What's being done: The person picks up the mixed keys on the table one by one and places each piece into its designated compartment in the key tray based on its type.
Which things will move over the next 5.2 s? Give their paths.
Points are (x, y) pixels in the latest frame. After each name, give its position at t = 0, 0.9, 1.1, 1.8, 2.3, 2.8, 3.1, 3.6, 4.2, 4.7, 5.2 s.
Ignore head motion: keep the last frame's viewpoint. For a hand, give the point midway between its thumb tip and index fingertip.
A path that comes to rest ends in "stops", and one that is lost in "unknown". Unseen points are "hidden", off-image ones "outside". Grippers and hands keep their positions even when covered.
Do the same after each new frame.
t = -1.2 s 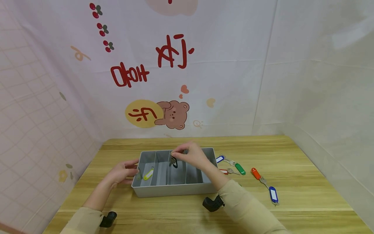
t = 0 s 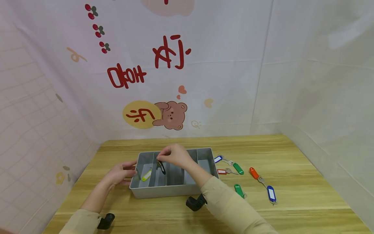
right hand: (157, 160) (159, 161) (159, 160) (159, 160) (160, 161) (165, 161) (168, 161) (174, 161) (183, 160) (198, 160) (214, 157)

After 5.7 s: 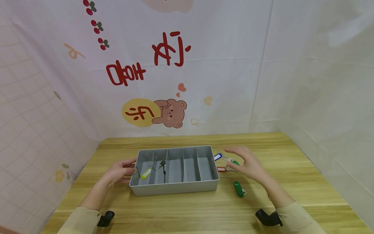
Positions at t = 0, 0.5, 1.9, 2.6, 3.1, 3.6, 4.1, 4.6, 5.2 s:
right hand: (227, 158) (237, 168) (242, 190) (242, 195) (241, 196) (242, 197) (242, 196) (243, 195) (244, 187)

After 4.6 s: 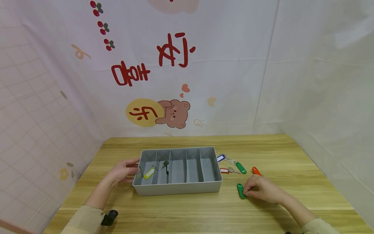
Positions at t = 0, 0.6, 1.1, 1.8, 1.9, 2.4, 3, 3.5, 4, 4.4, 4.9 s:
key with green tag: (241, 190) (241, 188) (241, 180) (240, 171) (239, 169) (235, 160) (227, 153) (222, 154) (213, 154) (206, 156) (195, 158)
right hand: (246, 197) (247, 189) (247, 182) (246, 172) (245, 170) (243, 161) (235, 152) (226, 149) (216, 150) (208, 151) (195, 152)

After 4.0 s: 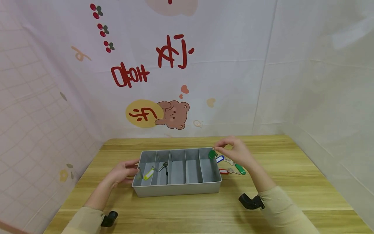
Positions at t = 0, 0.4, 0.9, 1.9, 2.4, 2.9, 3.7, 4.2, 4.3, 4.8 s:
key with green tag: (212, 154) (205, 156) (194, 158) (180, 163) (179, 163) (179, 165) (175, 173) stops
right hand: (215, 150) (207, 151) (194, 152) (179, 156) (178, 157) (178, 159) (179, 156) (184, 154) (186, 155) (199, 154)

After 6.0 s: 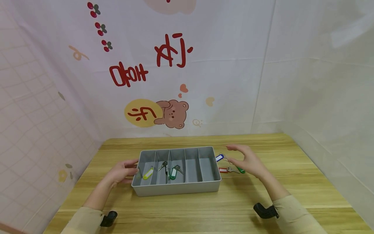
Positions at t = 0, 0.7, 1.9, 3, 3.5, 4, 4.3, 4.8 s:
right hand: (228, 154) (234, 155) (236, 158) (235, 162) (235, 161) (235, 162) (237, 160) (239, 156)

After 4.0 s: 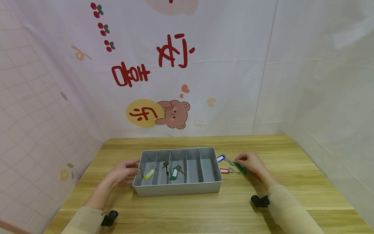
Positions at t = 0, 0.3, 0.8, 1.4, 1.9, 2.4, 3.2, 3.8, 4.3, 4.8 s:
key with green tag: (241, 168) (241, 168) (240, 164) (240, 158) (239, 153) (237, 149) (229, 148) (219, 149) (209, 152) (197, 154)
right hand: (237, 162) (238, 161) (240, 157) (242, 152) (243, 148) (241, 144) (232, 142) (223, 143) (212, 146) (199, 147)

